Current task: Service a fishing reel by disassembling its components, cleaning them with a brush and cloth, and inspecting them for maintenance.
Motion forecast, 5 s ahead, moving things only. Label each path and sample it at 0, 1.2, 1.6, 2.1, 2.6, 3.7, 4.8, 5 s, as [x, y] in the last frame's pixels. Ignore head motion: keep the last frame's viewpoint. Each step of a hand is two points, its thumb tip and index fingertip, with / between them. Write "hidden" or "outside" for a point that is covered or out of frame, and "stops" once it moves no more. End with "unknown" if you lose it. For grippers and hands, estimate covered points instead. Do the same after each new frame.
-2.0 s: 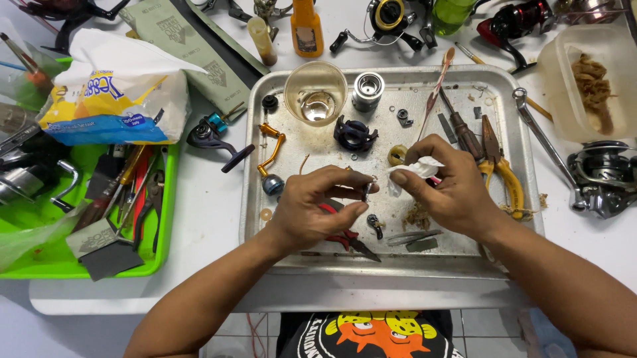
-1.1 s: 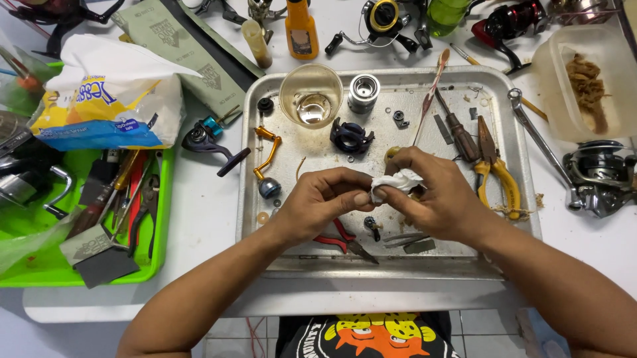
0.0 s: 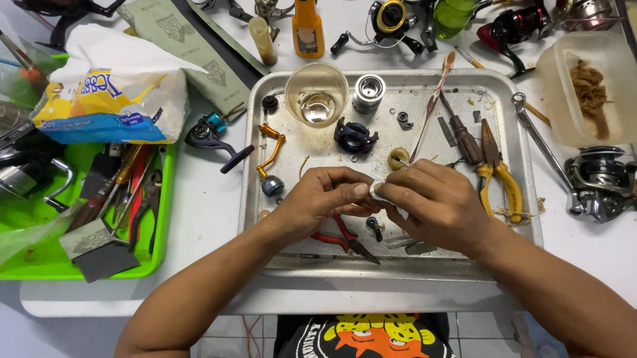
small metal reel part: [371, 195] [380, 196] [369, 178] [369, 185] [367, 179] [378, 178] [373, 183] [372, 183]
crumpled white tissue: [386, 195] [396, 210] [416, 177] [403, 201] [404, 192] [406, 173] [395, 197] [400, 196]
left hand: [367, 187]/[377, 183] [377, 205]/[382, 187] [368, 187]/[372, 168] [363, 183]/[372, 168] [362, 180]/[370, 163] [375, 197]/[376, 174] [367, 188]/[372, 171] [364, 184]/[372, 170]
right hand: [379, 195]/[376, 192] [382, 212]/[383, 193] [401, 171]/[407, 167] [383, 191]/[383, 182] [388, 187]/[383, 180] [397, 179]/[400, 169] [372, 199]/[373, 187] [367, 204]/[371, 198]

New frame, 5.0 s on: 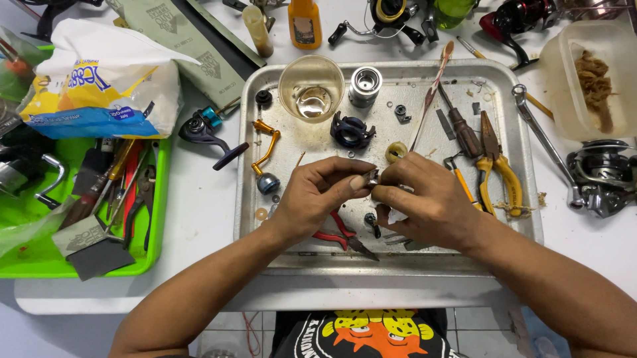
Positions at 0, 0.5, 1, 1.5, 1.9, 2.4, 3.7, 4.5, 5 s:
small metal reel part: [371, 178] [363, 177] [382, 187] [369, 184] [367, 181] [372, 188] [375, 192] stops
crumpled white tissue: [400, 192] [412, 176] [406, 184] [400, 185] [392, 192] [395, 197] [400, 190] [410, 194] [409, 194]
left hand: [363, 179]/[372, 165] [354, 177]/[358, 168] [373, 194]/[376, 178] [369, 192]/[370, 174] [364, 185]/[364, 169] [368, 192]/[370, 176] [367, 196]/[370, 176] [375, 197]/[383, 184] [374, 195]/[379, 187]
right hand: [367, 200]/[370, 194] [391, 181]/[400, 167] [383, 186]/[382, 178] [381, 180]/[380, 173] [378, 185]/[372, 183] [386, 192]/[379, 193] [392, 194]/[391, 187] [382, 195]/[383, 188] [384, 191]/[383, 188]

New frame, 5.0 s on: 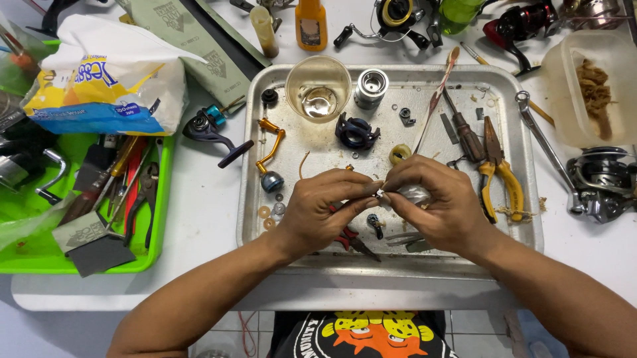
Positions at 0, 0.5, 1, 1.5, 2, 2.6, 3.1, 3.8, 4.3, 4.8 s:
small metal reel part: [379, 194] [380, 194] [381, 196] [375, 190] [374, 184] [373, 189] [368, 184] [369, 178] [363, 176] [367, 187]
crumpled white tissue: [410, 196] [411, 196] [414, 193] [408, 189] [411, 183] [404, 185] [397, 187] [402, 183] [394, 191] [400, 189]
left hand: [375, 197]/[380, 188] [376, 198]/[383, 190] [387, 215]/[390, 204] [367, 188]/[373, 176] [369, 183]/[377, 171] [368, 184]/[377, 175] [364, 177]/[372, 161] [363, 178]/[368, 162] [358, 169]/[365, 157] [364, 182]/[373, 170]
right hand: [385, 193]/[385, 190] [382, 194]/[391, 192] [384, 186]/[393, 186] [380, 185]/[387, 181] [387, 177]/[392, 175] [380, 182]/[384, 178] [377, 182]/[378, 176] [381, 179]/[381, 171] [376, 186]/[368, 177] [382, 192]/[372, 192]

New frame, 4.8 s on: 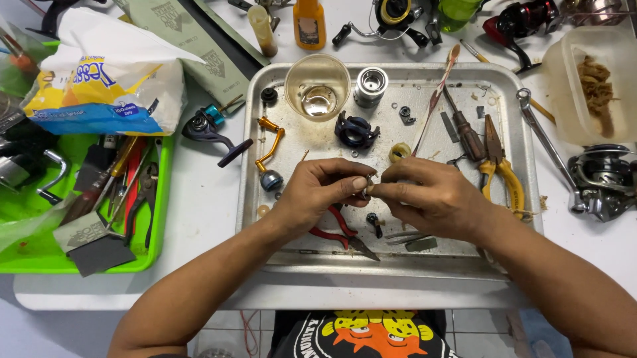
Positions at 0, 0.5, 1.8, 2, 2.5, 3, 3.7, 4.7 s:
crumpled white tissue: [400, 189] [401, 188] [405, 195] [405, 193] [402, 196] [401, 198] [396, 202] [408, 197]
left hand: [365, 182]/[373, 170] [365, 181]/[373, 170] [371, 193]/[376, 180] [370, 191]/[374, 178] [372, 190]/[372, 177] [367, 187]/[365, 174] stops
right hand: [382, 192]/[372, 192] [388, 188]/[374, 187] [381, 200]/[377, 195] [381, 198]/[376, 191] [376, 191]/[377, 184] [373, 195]/[374, 186] [372, 196]/[372, 187] [385, 191]/[383, 184]

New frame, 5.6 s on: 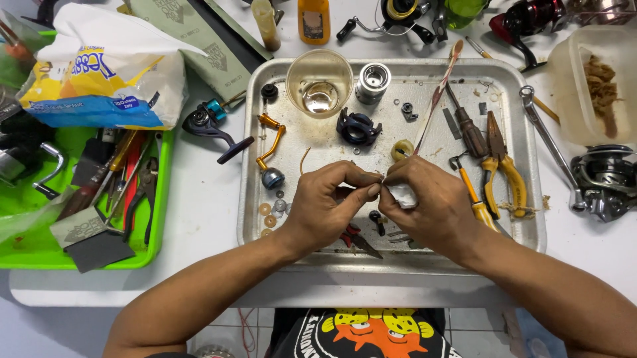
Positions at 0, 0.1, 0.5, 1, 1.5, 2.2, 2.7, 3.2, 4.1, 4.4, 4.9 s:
small metal reel part: [381, 183] [382, 182] [377, 177] [367, 174] [372, 182] [371, 182] [371, 180] [374, 183] [374, 181] [378, 181] [378, 189]
crumpled white tissue: [402, 195] [405, 195] [414, 180] [396, 188] [389, 189] [388, 192] [412, 185] [397, 189] [417, 181] [409, 183] [387, 181]
left hand: [377, 186]/[375, 181] [377, 185]/[376, 180] [369, 177]/[370, 169] [364, 167]/[367, 159] [368, 177]/[371, 173] [368, 175]/[368, 175] [365, 172]/[367, 171] [370, 176]/[371, 178] [369, 176]/[377, 171] [374, 182]/[381, 170] [378, 198]/[382, 176]
right hand: [379, 182]/[385, 184] [381, 181]/[388, 184] [391, 170]/[399, 166] [378, 183]/[371, 181] [378, 190]/[382, 198] [376, 189]/[381, 197] [393, 179]/[385, 181] [385, 184]/[381, 187] [396, 175]/[388, 172] [392, 175]/[381, 176] [384, 186]/[378, 189]

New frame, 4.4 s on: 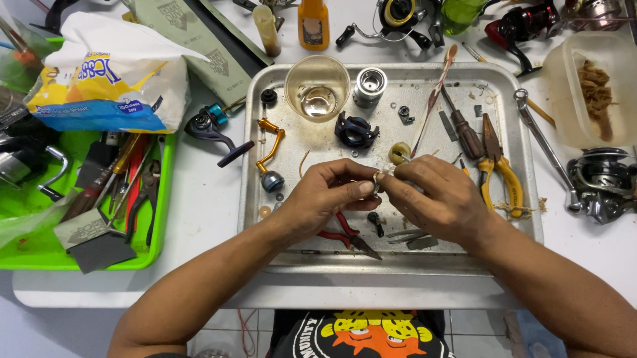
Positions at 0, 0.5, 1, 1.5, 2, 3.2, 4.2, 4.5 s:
crumpled white tissue: [406, 185] [384, 183] [383, 186] [403, 165] [414, 177] [393, 198] [413, 205] [411, 209]
left hand: [372, 184]/[379, 173] [375, 201]/[379, 179] [376, 203]/[378, 178] [380, 207]/[381, 187] [369, 183]/[374, 172] [377, 207]/[378, 175] [378, 202]/[381, 181] [375, 204]/[376, 183]
right hand: [389, 177]/[378, 179] [382, 188]/[375, 191] [385, 190]/[376, 194] [399, 173]/[395, 171] [400, 176]/[398, 170] [385, 195]/[382, 199] [393, 197]/[386, 195] [388, 205]/[384, 206]

